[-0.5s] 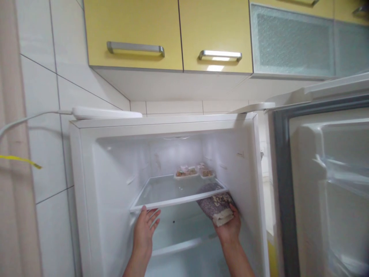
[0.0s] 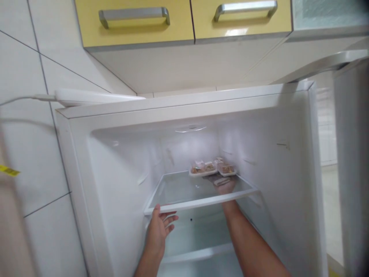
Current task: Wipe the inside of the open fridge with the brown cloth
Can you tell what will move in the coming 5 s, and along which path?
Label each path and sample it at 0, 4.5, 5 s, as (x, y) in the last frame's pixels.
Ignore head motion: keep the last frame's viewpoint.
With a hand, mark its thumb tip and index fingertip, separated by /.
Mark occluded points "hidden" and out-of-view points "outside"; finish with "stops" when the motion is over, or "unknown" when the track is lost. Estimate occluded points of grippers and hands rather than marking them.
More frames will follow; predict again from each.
brown patterned cloth: (219, 181) (206, 180) (191, 187)

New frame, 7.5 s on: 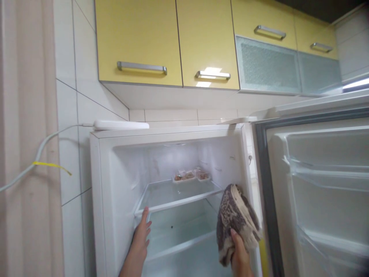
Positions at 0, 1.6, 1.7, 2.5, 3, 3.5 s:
brown patterned cloth: (237, 222) (199, 184) (196, 182) (209, 185) (171, 195) (154, 192)
left hand: (146, 209)/(148, 217) (147, 210)/(153, 213) (147, 209)/(153, 213) (147, 209)/(153, 213) (147, 210)/(155, 213) (149, 217)/(156, 218)
right hand: (230, 230)/(226, 225) (189, 189)/(190, 187) (184, 191)/(186, 187) (206, 193)/(201, 188) (156, 212)/(161, 203) (143, 209)/(141, 198)

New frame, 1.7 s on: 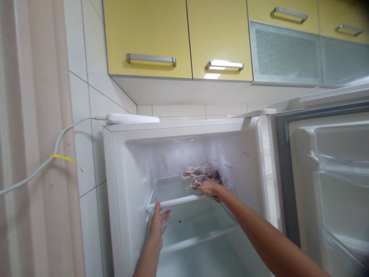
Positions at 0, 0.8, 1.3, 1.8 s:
brown patterned cloth: (206, 178) (220, 181) (181, 190) (163, 186)
left hand: (158, 203)/(163, 207) (157, 202)/(164, 207) (158, 204)/(165, 207) (160, 210)/(166, 212)
right hand: (194, 186)/(195, 183) (216, 189)/(211, 184) (167, 206)/(171, 198) (154, 202)/(151, 192)

